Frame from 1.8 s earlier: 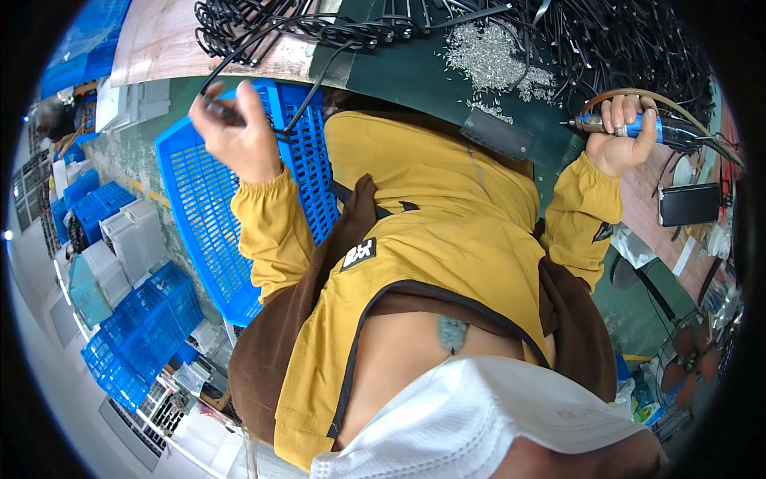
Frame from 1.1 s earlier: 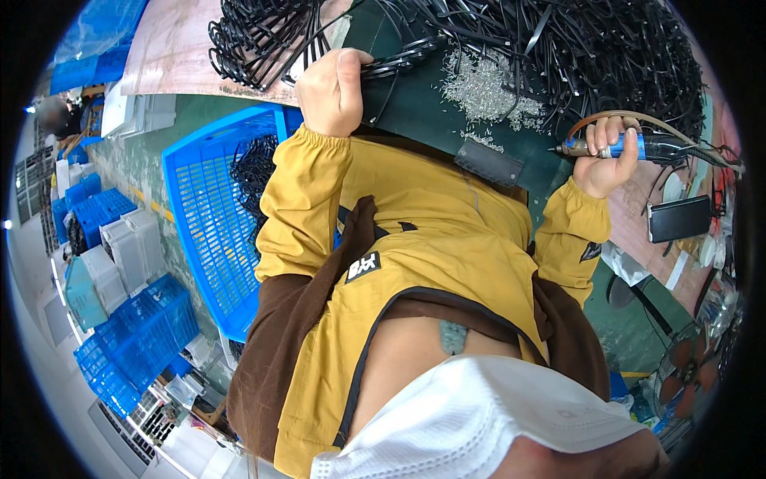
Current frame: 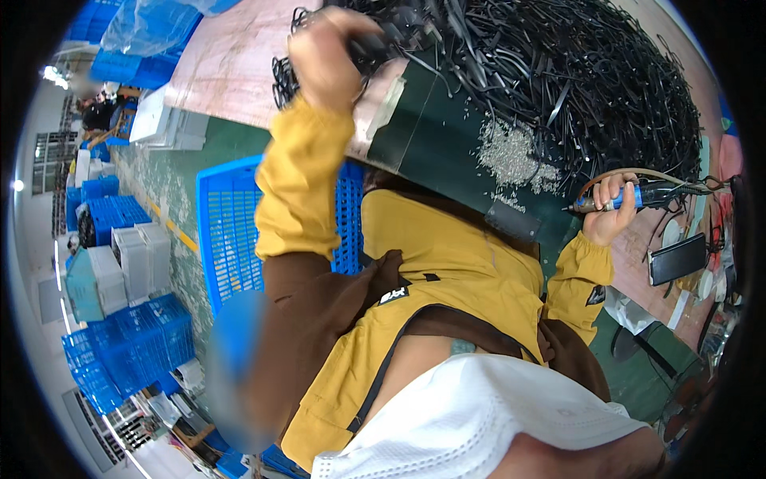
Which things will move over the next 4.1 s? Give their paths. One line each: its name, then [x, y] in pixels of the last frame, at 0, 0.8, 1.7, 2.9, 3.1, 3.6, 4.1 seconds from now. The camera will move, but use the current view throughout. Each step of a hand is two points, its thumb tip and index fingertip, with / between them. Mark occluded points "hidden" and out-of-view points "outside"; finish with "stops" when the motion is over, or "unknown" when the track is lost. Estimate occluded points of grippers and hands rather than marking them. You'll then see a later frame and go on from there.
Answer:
blue and black electric screwdriver: [634, 196] [630, 205] [618, 195] [631, 206] stops
bunch of black eyeglass frames: [377, 42] outside hidden hidden hidden hidden hidden
black eyeglass frame: hidden hidden hidden [466, 201] [476, 217] [484, 259] [486, 257]
black eyeglass temple arm: hidden hidden hidden [560, 228] [571, 236] [547, 205] [531, 202]
left hand: [342, 19]/[368, 23] outside outside [472, 171]/[485, 168] [483, 187]/[500, 194] [508, 233]/[518, 246] [507, 225]/[514, 241]
right hand: [629, 183]/[626, 174] [628, 196]/[623, 182] [644, 199]/[630, 176] [566, 232]/[561, 204] [565, 240]/[563, 211] [529, 209]/[532, 201] [521, 209]/[519, 194]

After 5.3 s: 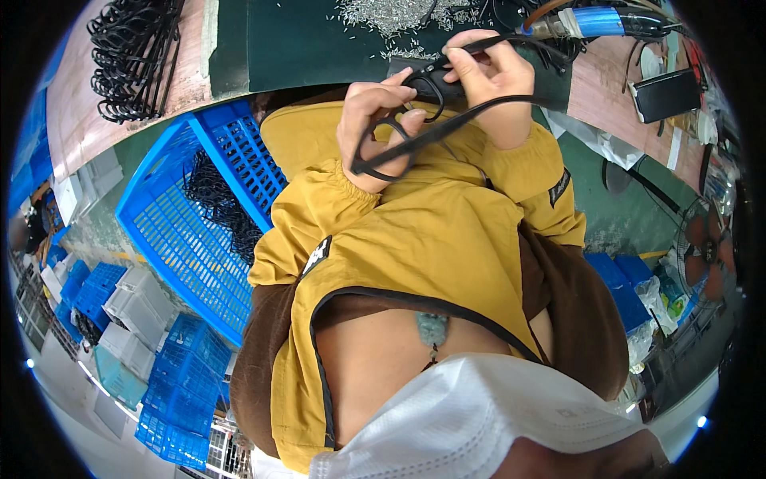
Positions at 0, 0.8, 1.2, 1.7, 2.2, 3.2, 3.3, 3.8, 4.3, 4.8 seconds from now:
blue and black electric screwdriver: [601, 22] [601, 22] [584, 25] [551, 36] [543, 36] [559, 47] [565, 50] [515, 23] [614, 29] [614, 29]
black eyeglass frame: [401, 120] [417, 139] [420, 143] [413, 142] [418, 150] [425, 151] [422, 150] [414, 153] [232, 52] [232, 52]
black eyeglass temple arm: [449, 126] [468, 195] [475, 201] [471, 202] [470, 210] [342, 171] [334, 171] [324, 171] hidden hidden
black eyeglass temple arm: [493, 42] [475, 90] [504, 112] [498, 108] [492, 108] [367, 41] [362, 44] [357, 47] hidden hidden
left hand: [422, 108]/[394, 94] [421, 106]/[442, 96] [430, 110]/[451, 103] [433, 107]/[453, 101] [422, 124]/[450, 103] [439, 100]/[454, 114] [436, 97]/[448, 109] [431, 100]/[448, 107] [202, 51]/[146, 71] unknown
right hand: [450, 52]/[449, 47] [506, 59]/[487, 27] outside [578, 3]/outside outside [581, 16]/outside [573, 22]/outside outside [609, 21]/[605, 5] [567, 5]/outside

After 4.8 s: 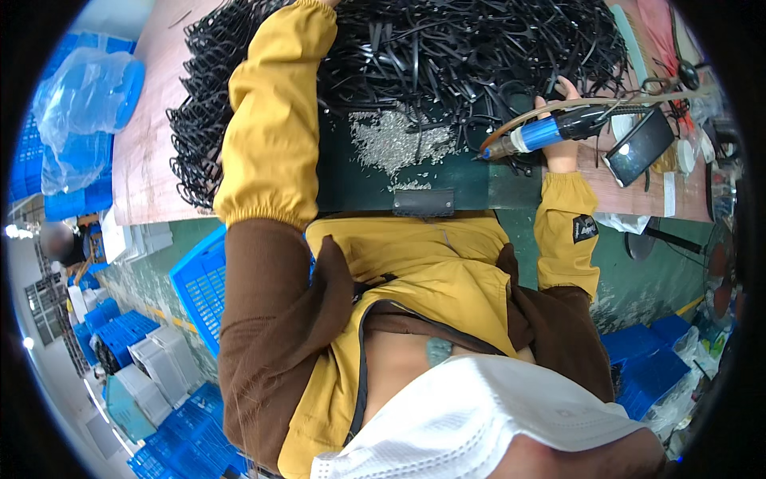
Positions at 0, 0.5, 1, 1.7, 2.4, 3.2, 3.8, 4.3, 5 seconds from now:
black eyeglass temple arm: hidden hidden hidden [539, 173] [455, 104] [345, 45] [404, 28] [377, 51] [394, 109]
left hand: outside outside outside outside [248, 34]/[252, 34] [226, 5]/outside outside [280, 67]/[267, 81] [320, 65]/[313, 68]
right hand: [539, 98]/[558, 76] [535, 103]/[542, 88] [563, 99]/[584, 81] [552, 184]/[541, 158] outside [338, 38]/[325, 47] outside [358, 55]/[350, 62] [372, 122]/[385, 118]

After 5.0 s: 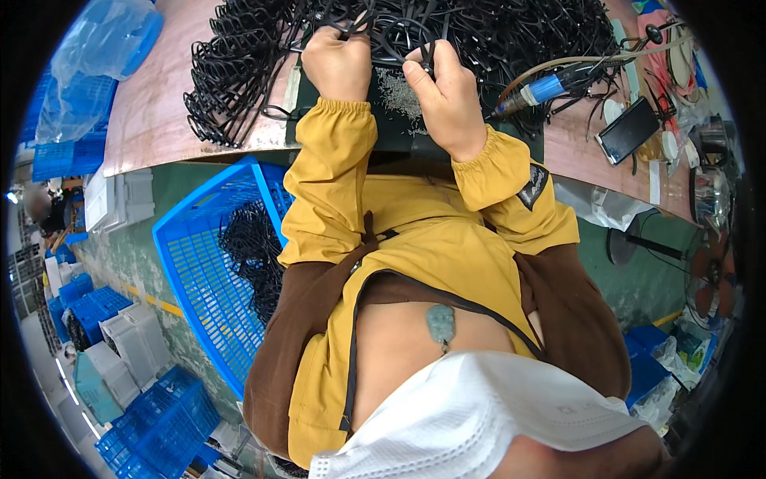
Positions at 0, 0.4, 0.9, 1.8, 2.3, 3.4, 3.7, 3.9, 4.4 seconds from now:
black eyeglass frame: hidden hidden hidden [400, 155] [416, 200] [379, 166] [385, 148] [393, 169] [404, 180]
black eyeglass temple arm: [427, 57] [457, 90] [486, 128] [514, 132] [451, 124] [364, 96] [345, 135] [393, 155] [398, 179]
black eyeglass temple arm: hidden hidden hidden hidden hidden hidden [479, 122] [472, 125] [462, 136]
left hand: [360, 21]/[351, 25] outside outside [412, 140]/[422, 153] [426, 169]/[444, 175] [376, 130]/[395, 137] [377, 123]/[380, 128] [407, 154]/[389, 149] [422, 170]/[404, 156]
right hand: [409, 63]/[417, 64] outside [467, 125]/[458, 127] [498, 124]/[482, 114] [438, 128]/[435, 124] [400, 57]/[400, 47] [449, 126]/[449, 122] [449, 132]/[453, 125] [444, 139]/[446, 134]

